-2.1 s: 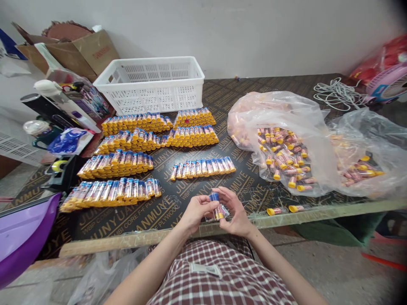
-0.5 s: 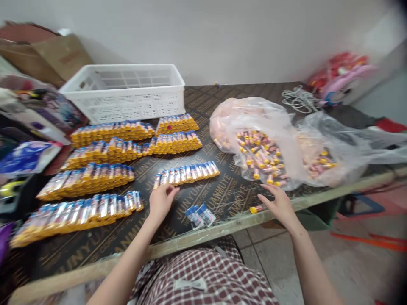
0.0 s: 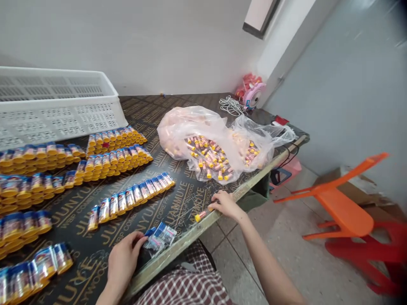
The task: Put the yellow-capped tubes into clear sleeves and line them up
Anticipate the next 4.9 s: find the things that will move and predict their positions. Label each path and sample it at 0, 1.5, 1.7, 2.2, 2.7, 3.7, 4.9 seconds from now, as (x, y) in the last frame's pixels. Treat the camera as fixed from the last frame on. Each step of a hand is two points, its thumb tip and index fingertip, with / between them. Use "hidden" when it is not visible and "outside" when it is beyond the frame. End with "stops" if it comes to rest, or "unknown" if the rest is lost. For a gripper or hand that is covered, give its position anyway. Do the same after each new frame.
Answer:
yellow-capped pink tube: (212, 206) (153, 226) (142, 230) (146, 239) (147, 244) (74, 220) hidden
clear sleeve with blue top: (148, 236) (143, 221) (140, 221) (153, 228) (154, 232) (90, 207) hidden
yellow-capped pink tube: (202, 215) (202, 215) (202, 215) (202, 215) (202, 215) (202, 215) (181, 208)
left hand: (145, 236)/(144, 240) (134, 217)/(138, 222) (138, 217)/(142, 216) (154, 228)/(158, 229) (156, 231)/(159, 230) (102, 203)/(94, 210) (146, 239)/(142, 246)
right hand: (210, 206)/(213, 203) (168, 227)/(161, 220) (165, 230)/(155, 224) (165, 236)/(155, 209) (166, 245)/(152, 216) (170, 225)/(172, 195) (180, 214)/(174, 205)

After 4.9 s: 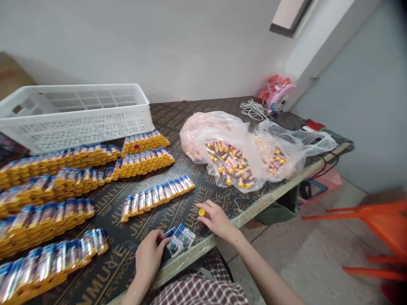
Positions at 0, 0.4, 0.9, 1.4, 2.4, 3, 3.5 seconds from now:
yellow-capped pink tube: (202, 212) (208, 214) (204, 216) (181, 218) (173, 244) (164, 254) (166, 245)
clear sleeve with blue top: (170, 236) (171, 235) (168, 235) (167, 215) (177, 230) (178, 233) (178, 229)
left hand: (167, 238)/(164, 244) (169, 238)/(167, 244) (166, 233)/(161, 239) (164, 210)/(163, 213) (180, 225)/(183, 225) (182, 230)/(186, 228) (181, 222)/(184, 222)
right hand: (200, 218)/(195, 208) (202, 218)/(197, 214) (203, 216)/(198, 214) (198, 222)/(192, 214) (191, 240)/(183, 213) (189, 248)/(179, 215) (186, 245)/(182, 208)

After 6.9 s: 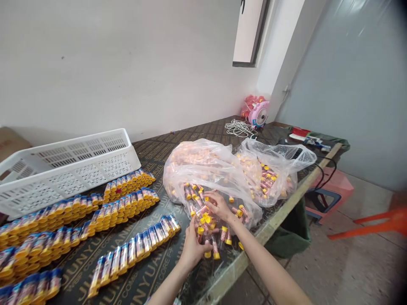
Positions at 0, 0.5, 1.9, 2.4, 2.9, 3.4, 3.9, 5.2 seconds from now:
handful of yellow-capped tubes: (207, 224) (204, 249) (197, 261) stops
yellow-capped pink tube: hidden hidden (164, 273) (162, 280) (160, 285) (148, 285) (137, 303) outside
clear sleeve with blue top: hidden hidden outside outside outside (125, 286) (127, 296) outside
left hand: (211, 244)/(195, 216) (200, 273)/(198, 239) outside outside outside (121, 285)/(124, 288) (116, 287)/(126, 290) outside/(152, 304)
right hand: (206, 203)/(203, 197) (210, 239)/(205, 229) (167, 276)/(159, 260) (161, 283)/(158, 278) (161, 287)/(156, 284) (159, 302)/(153, 288) outside/(141, 304) outside/(141, 286)

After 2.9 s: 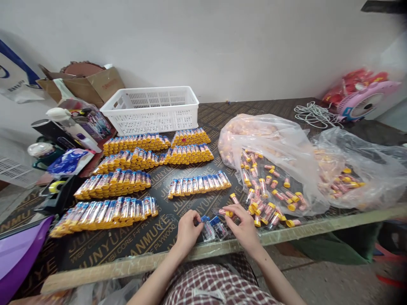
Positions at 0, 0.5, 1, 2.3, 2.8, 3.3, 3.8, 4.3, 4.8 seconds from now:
yellow-capped pink tube: (226, 213) (220, 208) (212, 214) (221, 227) (221, 225) (216, 177) hidden hidden hidden
clear sleeve with blue top: (206, 225) (199, 201) (202, 207) (218, 219) (219, 218) (215, 172) hidden hidden hidden
clear sleeve with blue top: hidden hidden hidden hidden hidden hidden hidden (206, 224) (202, 214)
left hand: (201, 222)/(199, 224) (198, 199)/(196, 202) (197, 198)/(198, 204) (224, 217)/(223, 220) (225, 218)/(224, 221) (223, 173)/(215, 170) (210, 214)/(202, 211) (200, 222)/(200, 225) (202, 211)/(196, 211)
right hand: (227, 214)/(222, 211) (228, 221)/(225, 211) (223, 225)/(216, 216) (226, 236)/(220, 205) (226, 237)/(224, 204) (235, 201)/(235, 192) (233, 198)/(234, 189) (235, 201)/(231, 188) (231, 204)/(229, 200)

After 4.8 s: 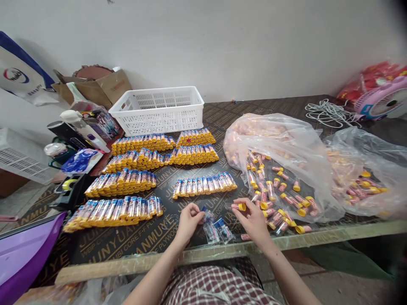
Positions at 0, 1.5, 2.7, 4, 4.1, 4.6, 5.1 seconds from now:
yellow-capped pink tube: (239, 206) (239, 230) (237, 227) hidden hidden hidden hidden
clear sleeve with blue top: (206, 216) (228, 217) (232, 219) hidden hidden hidden hidden
yellow-capped pink tube: hidden hidden (258, 213) (258, 213) (254, 209) (239, 208) (229, 208)
clear sleeve with blue top: hidden hidden hidden (210, 230) (210, 227) (209, 224) (208, 207)
left hand: (206, 213)/(200, 214) (233, 220)/(225, 215) (239, 220)/(235, 222) (212, 218)/(205, 216) (207, 222)/(203, 222) (203, 220)/(205, 221) (208, 205)/(204, 205)
right hand: (236, 208)/(234, 204) (231, 237)/(234, 203) (239, 238)/(239, 204) (254, 214)/(254, 212) (251, 213)/(251, 210) (239, 211)/(237, 206) (236, 218)/(232, 209)

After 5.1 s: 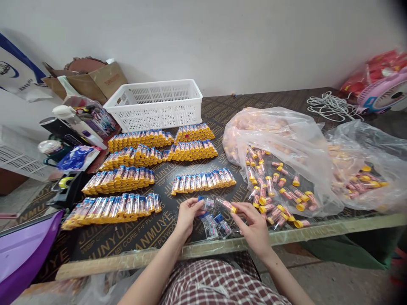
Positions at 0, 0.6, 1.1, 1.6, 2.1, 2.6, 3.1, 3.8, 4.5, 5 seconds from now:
yellow-capped pink tube: (227, 205) (219, 210) (245, 220) (236, 228) (234, 226) (214, 177) hidden hidden hidden hidden
clear sleeve with blue top: (206, 203) (208, 202) (225, 212) (227, 219) (227, 218) (211, 173) hidden hidden hidden hidden
yellow-capped pink tube: hidden hidden hidden hidden hidden (255, 222) (253, 221) (231, 205) (221, 212) (226, 224)
clear sleeve with blue top: hidden hidden hidden hidden hidden (208, 221) (209, 219) (209, 204) (214, 206) (225, 218)
left hand: (206, 201)/(203, 201) (205, 197)/(205, 200) (225, 212)/(223, 212) (233, 218)/(231, 220) (233, 218)/(230, 221) (219, 175)/(210, 169) (207, 215)/(201, 215) (209, 202)/(206, 203) (210, 197)/(211, 200) (229, 215)/(226, 217)
right hand: (234, 214)/(231, 205) (228, 220)/(221, 210) (228, 230)/(229, 197) (234, 236)/(233, 202) (233, 235)/(233, 202) (241, 215)/(247, 193) (251, 219)/(249, 214) (238, 214)/(233, 206) (232, 222)/(224, 212) (231, 234)/(227, 202)

